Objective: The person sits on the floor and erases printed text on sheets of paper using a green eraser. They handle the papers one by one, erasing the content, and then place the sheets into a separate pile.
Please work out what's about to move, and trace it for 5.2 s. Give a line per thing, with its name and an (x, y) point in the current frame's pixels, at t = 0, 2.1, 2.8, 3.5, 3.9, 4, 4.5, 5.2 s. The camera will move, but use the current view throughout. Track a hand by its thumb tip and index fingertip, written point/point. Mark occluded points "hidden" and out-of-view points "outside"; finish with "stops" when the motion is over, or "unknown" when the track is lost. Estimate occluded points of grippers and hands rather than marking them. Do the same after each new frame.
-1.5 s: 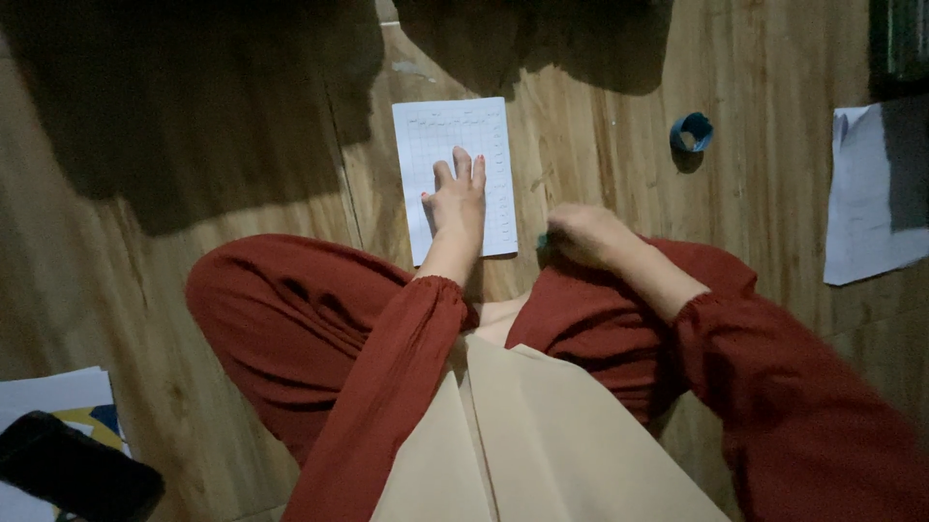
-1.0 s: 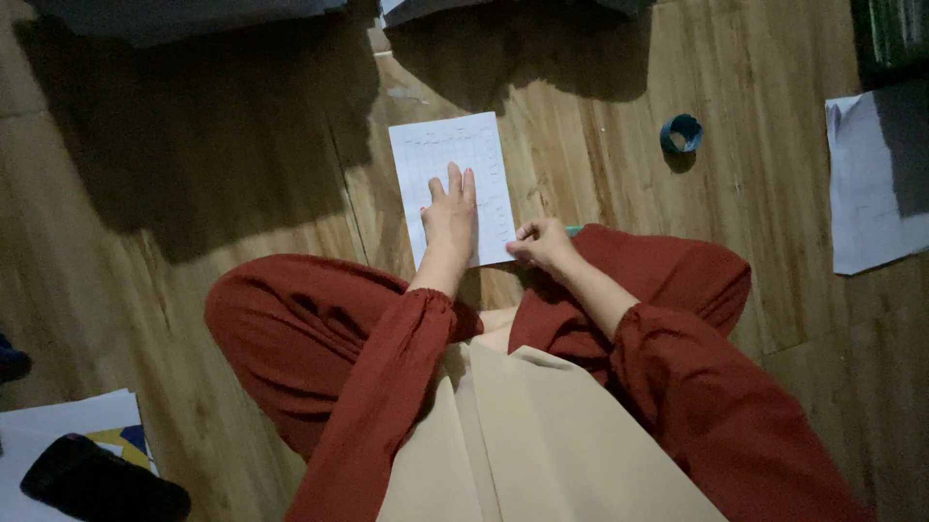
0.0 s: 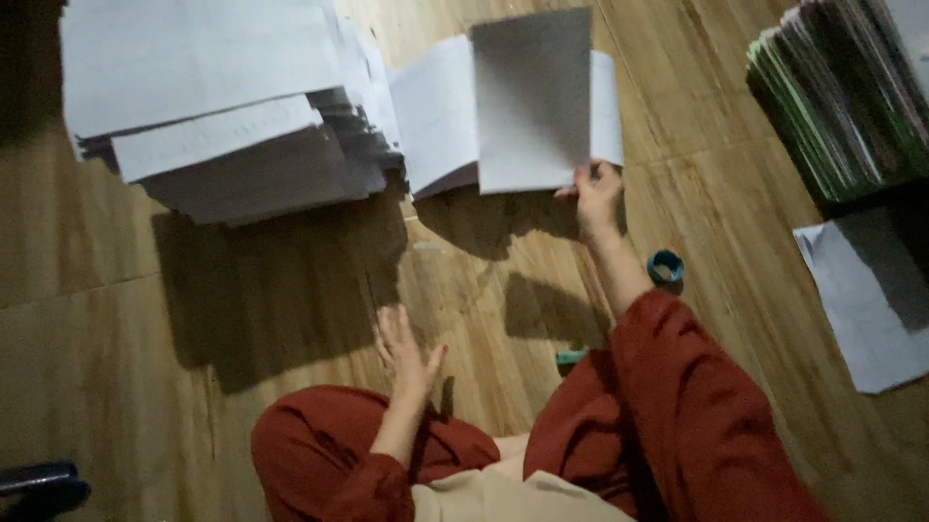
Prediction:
folded white paper booklet: (533, 101) (547, 122) stops
sheaf of white printed sheets: (200, 52) (223, 37) (468, 325) (518, 362) (495, 325) (496, 325) (481, 306) (475, 319)
right hand: (579, 167)/(581, 164) (252, 99)/(220, 88) (466, 382)/(457, 361) (609, 325)/(590, 291) (590, 332)/(580, 321) (591, 327)/(574, 321) (565, 319)/(569, 316) (654, 288)/(667, 269)

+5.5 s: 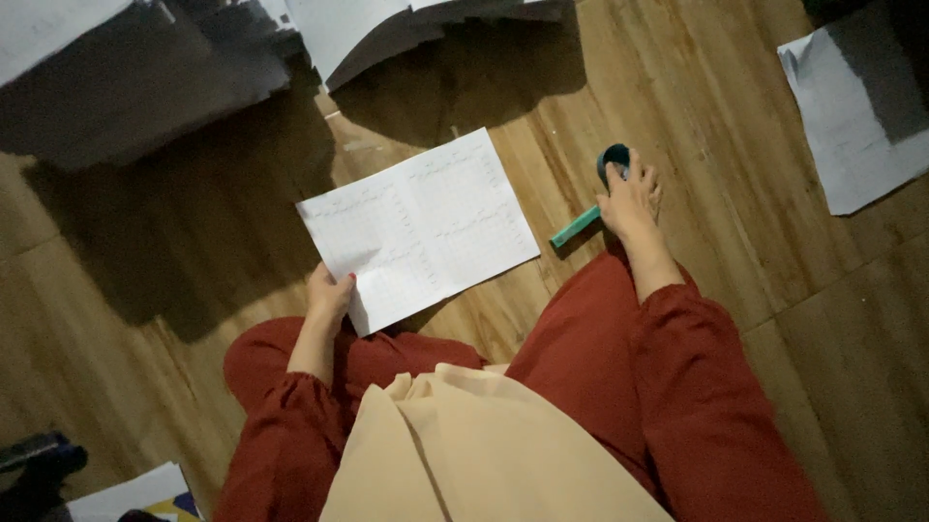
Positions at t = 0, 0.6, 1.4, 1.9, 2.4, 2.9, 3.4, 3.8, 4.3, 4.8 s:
left hand: (352, 277)/(339, 263) (352, 269)/(330, 259) (372, 241)/(391, 248) (406, 262)/(394, 264) (388, 254)/(394, 260) (402, 264)/(391, 260) (408, 264)/(397, 261) (402, 268)/(394, 262) (409, 271)/(395, 265) (410, 268)/(396, 263)
right hand: (602, 194)/(611, 168) (501, 249)/(529, 234) (428, 289)/(430, 282) (511, 234)/(531, 233) (458, 264)/(460, 263) (496, 245)/(525, 236) (515, 235)/(516, 234) (497, 225)/(505, 228) (438, 273)/(448, 258) (580, 176)/(590, 185)

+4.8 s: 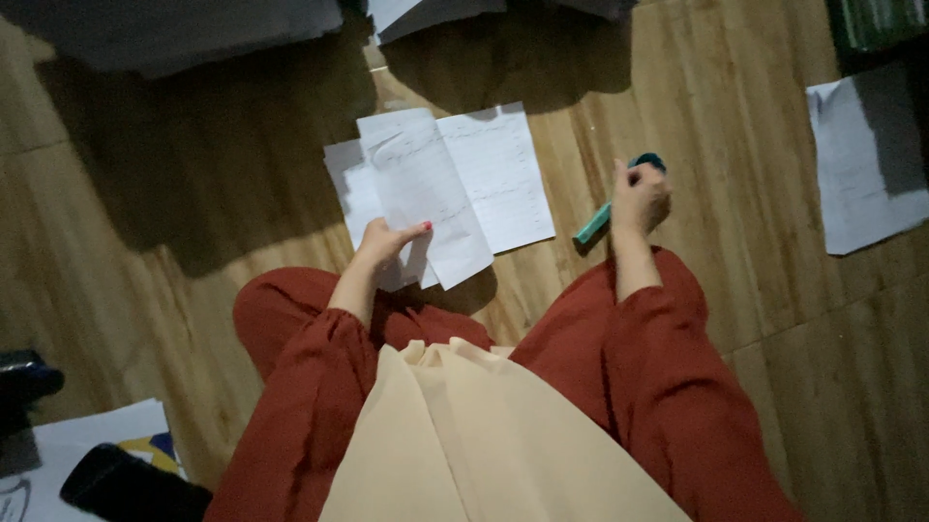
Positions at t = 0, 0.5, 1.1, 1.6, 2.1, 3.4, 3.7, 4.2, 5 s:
left hand: (439, 232)/(421, 226) (448, 233)/(426, 229) (435, 210)/(417, 222) (437, 231)/(414, 225) (448, 228)/(404, 226) (440, 222)/(427, 222) (439, 221)/(430, 226) (452, 233)/(438, 227) (459, 234)/(442, 228)
right hand: (616, 170)/(625, 180) (540, 208)/(550, 211) (432, 274)/(434, 248) (541, 207)/(552, 211) (479, 231)/(480, 232) (480, 238)/(478, 239) (439, 268)/(443, 260) (548, 218)/(557, 221) (550, 219)/(563, 206)

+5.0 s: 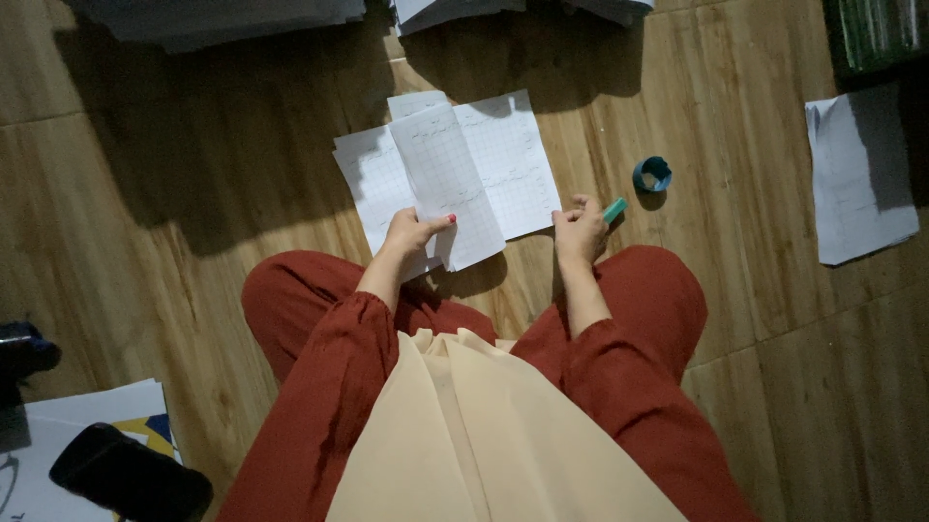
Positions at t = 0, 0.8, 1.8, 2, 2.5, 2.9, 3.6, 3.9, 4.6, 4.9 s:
left hand: (470, 223)/(452, 218) (460, 220)/(438, 219) (457, 226)/(441, 222) (443, 209)/(437, 211) (460, 225)/(443, 217) stops
right hand: (556, 215)/(570, 202) (483, 224)/(493, 222) (500, 226)/(501, 224) (451, 254)/(450, 252) (544, 211)/(562, 213) (561, 208)/(560, 210) (449, 259)/(451, 251) (531, 211)/(555, 206) (561, 213)/(560, 214) (541, 206)/(542, 206)

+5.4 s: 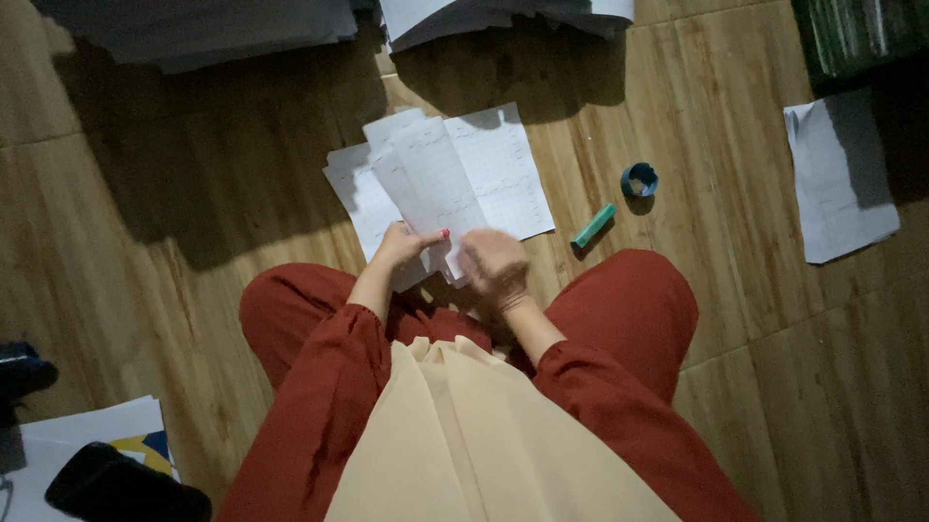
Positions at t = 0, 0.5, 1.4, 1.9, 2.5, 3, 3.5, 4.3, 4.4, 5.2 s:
left hand: (451, 241)/(434, 234) (453, 238)/(437, 229) (453, 239)/(432, 234) (432, 222)/(435, 222) (450, 239)/(429, 242) (453, 237)/(434, 236) (435, 228)/(426, 231) (454, 235)/(436, 229) (456, 235)/(438, 229) (440, 208)/(434, 226)
right hand: (462, 252)/(467, 246) (544, 224)/(552, 226) (525, 219)/(543, 206) (449, 257)/(456, 254) (529, 225)/(547, 219) (540, 219)/(542, 222) (443, 272)/(443, 266) (538, 215)/(543, 220) (540, 213)/(544, 220) (547, 191)/(544, 202)

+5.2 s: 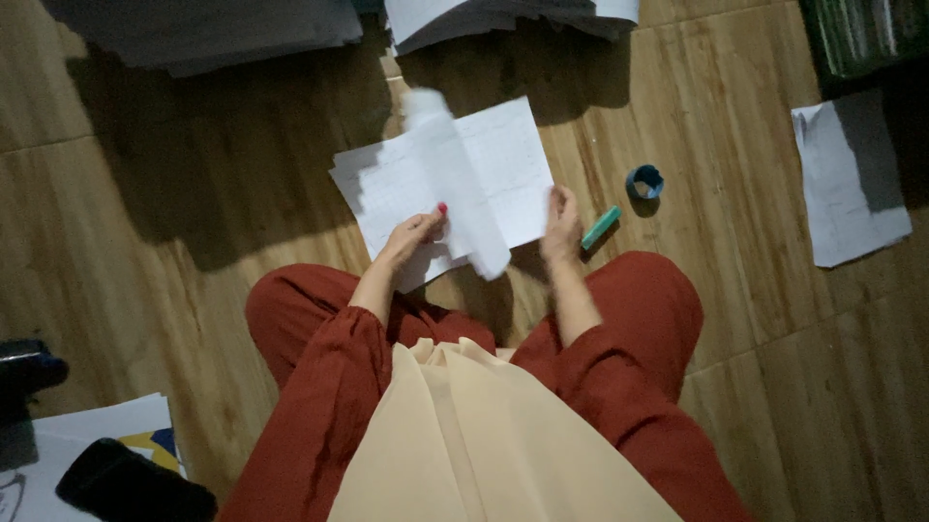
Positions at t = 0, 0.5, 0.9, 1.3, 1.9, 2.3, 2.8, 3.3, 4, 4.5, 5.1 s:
sheaf of white printed sheets: (447, 188) (454, 186) (463, 184) (496, 183) (466, 192) (490, 219) (514, 174) (508, 185) (498, 196) stops
left hand: (446, 209)/(440, 226) (438, 204)/(421, 207) (385, 203)/(312, 193) (399, 188)/(367, 150) (381, 207)/(365, 196) (418, 210)/(432, 208) (435, 195)/(430, 178) (430, 202)/(427, 178) (417, 209)/(407, 179) (426, 211)/(416, 189) (470, 218)/(445, 163)
right hand: (553, 191)/(551, 203) (537, 146)/(550, 161) (547, 174)/(544, 149) (590, 194)/(590, 178) (551, 219)/(557, 191) (566, 218)/(591, 163) (548, 213)/(559, 207) (568, 178)/(551, 174) (550, 203)/(545, 188) (547, 211)/(549, 192) (539, 212)/(549, 173)

